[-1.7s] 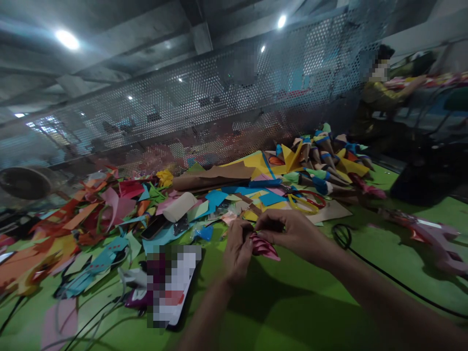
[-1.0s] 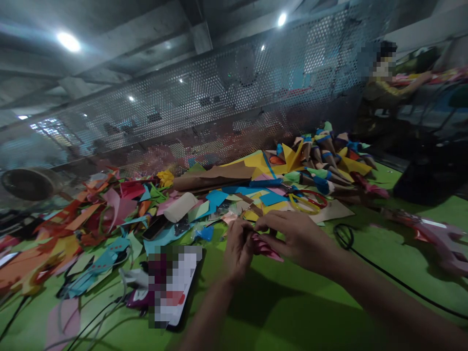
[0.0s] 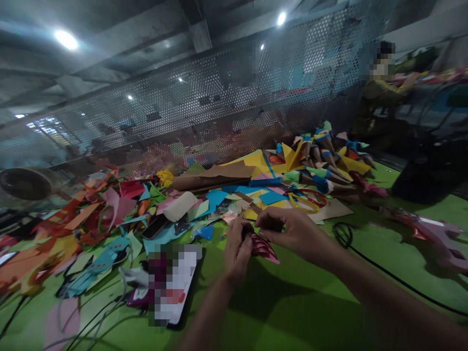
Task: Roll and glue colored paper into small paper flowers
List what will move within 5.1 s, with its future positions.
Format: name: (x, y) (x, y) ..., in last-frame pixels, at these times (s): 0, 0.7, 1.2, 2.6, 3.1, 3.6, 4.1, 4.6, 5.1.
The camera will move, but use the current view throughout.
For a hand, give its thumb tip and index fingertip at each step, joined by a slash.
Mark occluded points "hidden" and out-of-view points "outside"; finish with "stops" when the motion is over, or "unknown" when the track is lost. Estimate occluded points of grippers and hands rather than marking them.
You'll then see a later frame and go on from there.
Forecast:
pink rolled paper flower: (262, 247) (261, 249) (262, 250) (253, 232) (249, 227) (247, 229) (245, 229) (248, 226) (249, 230)
left hand: (251, 233)/(252, 232) (251, 234)/(253, 233) (252, 235)/(253, 232) (245, 226)/(246, 224) (261, 235)/(251, 221) (268, 240)/(251, 226) (263, 236)/(249, 226) (259, 232)/(250, 221) (260, 236)/(252, 223)
right hand: (260, 233)/(258, 231) (262, 235)/(259, 233) (260, 235)/(259, 234) (258, 224)/(257, 225) (260, 221)/(253, 216) (258, 223)/(256, 221) (256, 223)/(256, 223) (257, 226)/(248, 218) (256, 229)/(244, 225)

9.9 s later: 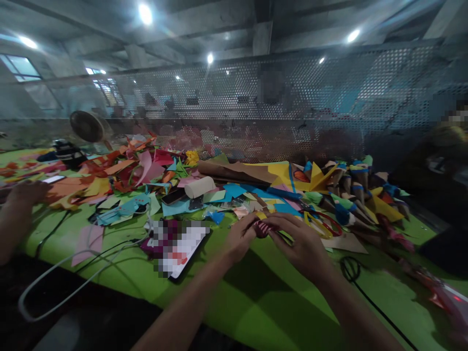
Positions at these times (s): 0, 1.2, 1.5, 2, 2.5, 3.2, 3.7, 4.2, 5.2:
pink rolled paper flower: (262, 228) (260, 227) (260, 227) (261, 228) (260, 228) (259, 228) (262, 229) (262, 227) (261, 215)
left hand: (257, 225)/(263, 228) (258, 222)/(263, 228) (258, 223)/(263, 228) (258, 222)/(262, 229) (258, 223)/(262, 227) (259, 222)/(262, 230) (263, 224)/(263, 231) (259, 224)/(264, 228) (254, 217)/(263, 210)
right hand: (272, 229)/(263, 223) (272, 229)/(262, 225) (271, 230)/(263, 226) (270, 231)/(261, 226) (271, 231)/(262, 227) (270, 231)/(261, 226) (272, 229)/(262, 224) (271, 230)/(261, 221) (260, 231)/(266, 211)

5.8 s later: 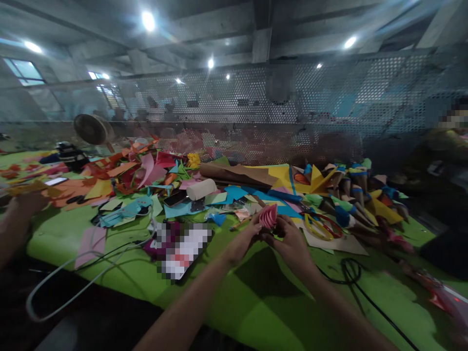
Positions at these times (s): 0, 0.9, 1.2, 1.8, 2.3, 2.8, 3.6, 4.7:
pink rolled paper flower: (268, 217) (251, 213) stops
left hand: (265, 226)/(270, 207) (267, 230)/(257, 215) (268, 229)/(261, 212) (267, 226)/(260, 215) (257, 227)/(254, 222) (255, 219)/(253, 220) (256, 220)/(257, 224) (256, 218)/(260, 220)
right hand: (264, 232)/(263, 223) (270, 229)/(263, 219) (268, 233)/(258, 221) (267, 233)/(258, 223) (268, 234)/(257, 223) (266, 237)/(254, 225) stops

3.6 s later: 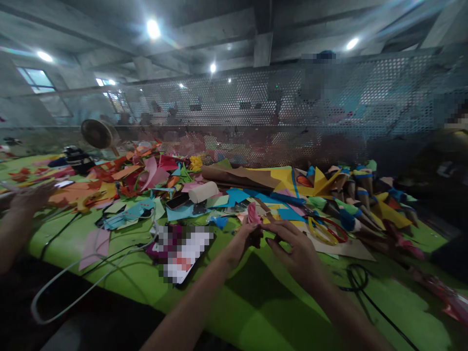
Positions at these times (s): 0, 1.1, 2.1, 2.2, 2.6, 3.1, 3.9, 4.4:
left hand: (258, 224)/(259, 228) (258, 222)/(261, 224) (259, 223)/(260, 229) (260, 223)/(260, 229) (261, 224)/(260, 226) (259, 224)/(261, 219) (258, 223)/(258, 212) (261, 227)/(261, 218)

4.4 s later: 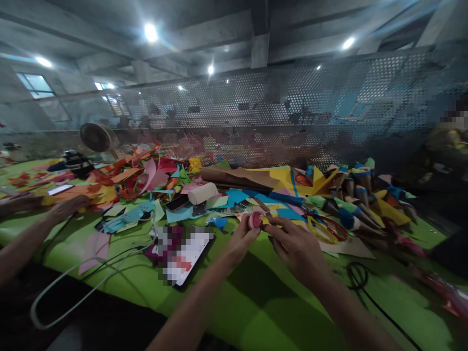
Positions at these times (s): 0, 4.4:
pink hot glue gun: (453, 296) (364, 256)
right hand: (274, 233)/(264, 229) (357, 271)/(339, 273)

